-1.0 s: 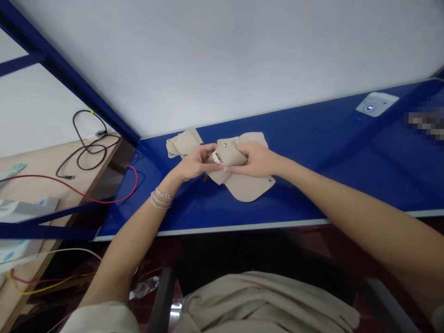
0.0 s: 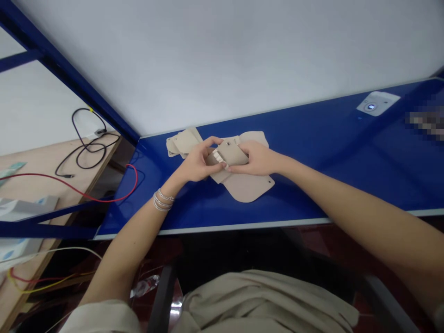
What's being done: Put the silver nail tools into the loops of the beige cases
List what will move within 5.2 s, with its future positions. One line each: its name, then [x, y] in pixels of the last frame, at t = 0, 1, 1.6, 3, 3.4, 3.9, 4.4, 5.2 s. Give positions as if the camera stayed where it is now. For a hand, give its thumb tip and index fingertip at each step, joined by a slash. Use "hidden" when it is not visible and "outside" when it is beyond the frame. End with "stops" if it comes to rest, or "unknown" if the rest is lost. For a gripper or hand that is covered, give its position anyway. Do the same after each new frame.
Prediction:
left hand: [230, 169]/[225, 147] [227, 167]/[222, 147] [225, 167]/[222, 147] [226, 167]/[221, 148] [226, 168]/[222, 148] [225, 173]/[225, 148] [228, 165]/[226, 150] [226, 161]/[222, 144]
right hand: [228, 172]/[237, 167] [226, 169]/[239, 166] [224, 169]/[240, 168] [227, 170]/[235, 167] [229, 170]/[236, 167] [226, 169]/[235, 165] [227, 167]/[228, 159] [227, 159]/[225, 153]

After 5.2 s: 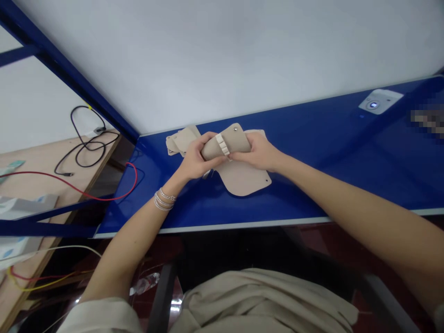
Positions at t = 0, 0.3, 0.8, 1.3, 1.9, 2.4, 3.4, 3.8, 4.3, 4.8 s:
beige tool case: [234, 162] [233, 162] [232, 160] [234, 162] [232, 165] [234, 165] [229, 154] [213, 126] [215, 126] [237, 153]
left hand: [226, 159]/[223, 143] [227, 156]/[221, 141] [225, 154]/[221, 141] [227, 158]/[222, 143] [226, 153]/[222, 145] [227, 156]/[224, 149] [221, 144]/[219, 143] [205, 134]/[200, 125] [209, 132]/[206, 126] [218, 161]/[218, 160]
right hand: [228, 157]/[226, 151] [226, 159]/[225, 153] [224, 155]/[227, 154] [226, 156]/[227, 154] [225, 161]/[226, 157] [227, 162]/[225, 155] [231, 152]/[233, 138] [229, 154]/[227, 152] [221, 153]/[219, 151] [242, 132]/[246, 122]

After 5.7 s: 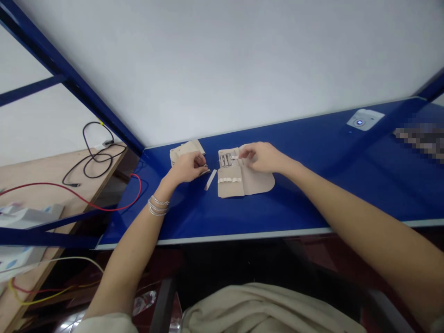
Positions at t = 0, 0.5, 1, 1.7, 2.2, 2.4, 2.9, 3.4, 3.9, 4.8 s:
slim silver nail clipper: [205, 169] [220, 165] [224, 161] [226, 162] [224, 162] [223, 161] [226, 159] [227, 159] [225, 160] [225, 162]
left hand: [208, 169]/[204, 164] [224, 167]/[220, 155] [227, 163]/[218, 151] [229, 165]/[218, 148] [226, 159]/[217, 154] [227, 160]/[217, 154] [227, 160]/[219, 153] [226, 161]/[220, 163] [220, 162]/[220, 165] [219, 161]/[219, 170]
right hand: [253, 165]/[239, 159] [227, 172]/[226, 166] [224, 171]/[226, 175] [222, 173]/[236, 174] [227, 166]/[229, 174] [229, 168]/[231, 175] [233, 162]/[232, 169] [234, 157]/[230, 160] [230, 161]/[230, 161] [231, 162]/[229, 159]

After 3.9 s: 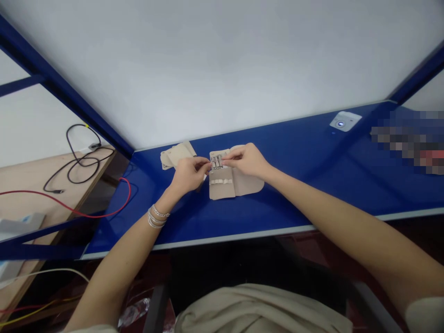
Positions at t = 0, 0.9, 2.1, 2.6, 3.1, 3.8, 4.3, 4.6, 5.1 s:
left hand: [211, 164]/[212, 167] [210, 163]/[211, 171] [223, 174]/[214, 173] [224, 170]/[216, 170] [223, 168]/[217, 169] [218, 157]/[219, 176] [223, 163]/[224, 176] [224, 164]/[224, 176] [216, 156]/[214, 175]
right hand: [221, 163]/[221, 163] [222, 164]/[221, 161] [223, 164]/[216, 160] [214, 181]/[208, 153] [214, 180]/[209, 153] [215, 178]/[210, 151] [219, 170]/[212, 153] [218, 169]/[213, 152] [218, 167]/[214, 150]

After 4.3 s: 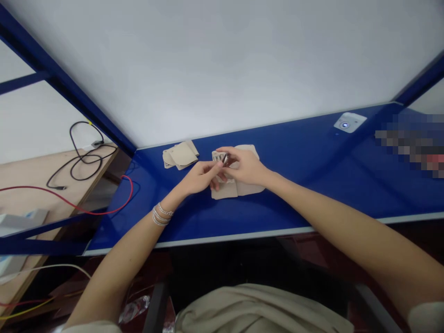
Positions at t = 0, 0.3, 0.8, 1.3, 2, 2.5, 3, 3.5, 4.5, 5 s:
slim silver nail clipper: [225, 160] [225, 159] [218, 160] [220, 168] [220, 168] [216, 170] [216, 173] [215, 177] [217, 179] [215, 182]
left hand: [226, 162]/[226, 175] [226, 163]/[226, 176] [218, 155]/[216, 175] [220, 159]/[211, 181] [221, 172]/[215, 179] [220, 174]/[211, 183] [220, 174]/[209, 184] [215, 177]/[212, 187] [216, 188]/[209, 190] [215, 189]/[210, 190]
right hand: [221, 169]/[215, 152] [221, 168]/[216, 151] [220, 166]/[217, 149] [226, 169]/[216, 168] [222, 169]/[218, 169] [218, 171]/[217, 174] [220, 173]/[218, 176] [219, 176]/[217, 177] [225, 176]/[215, 174] [225, 175]/[213, 177]

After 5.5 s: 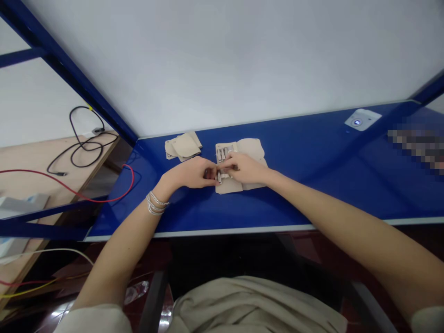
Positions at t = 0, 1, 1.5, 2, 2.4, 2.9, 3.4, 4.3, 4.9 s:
flat silver nail file: hidden [210, 172] [208, 172] [213, 166] [222, 158] [232, 161] [233, 164] [233, 175] [234, 177]
left hand: [218, 184]/[212, 181] [200, 172]/[204, 172] [200, 172]/[204, 171] [207, 171]/[214, 166] [218, 170]/[221, 161] [225, 179]/[224, 172] [225, 178]/[223, 176] [214, 165]/[213, 163] [201, 164]/[197, 162]
right hand: [226, 168]/[214, 171] [225, 169]/[213, 171] [223, 169]/[214, 169] [221, 167]/[217, 167] [223, 156]/[223, 159] [235, 150]/[232, 152] [235, 154]/[231, 154] [232, 169]/[227, 166] [234, 171]/[230, 169]

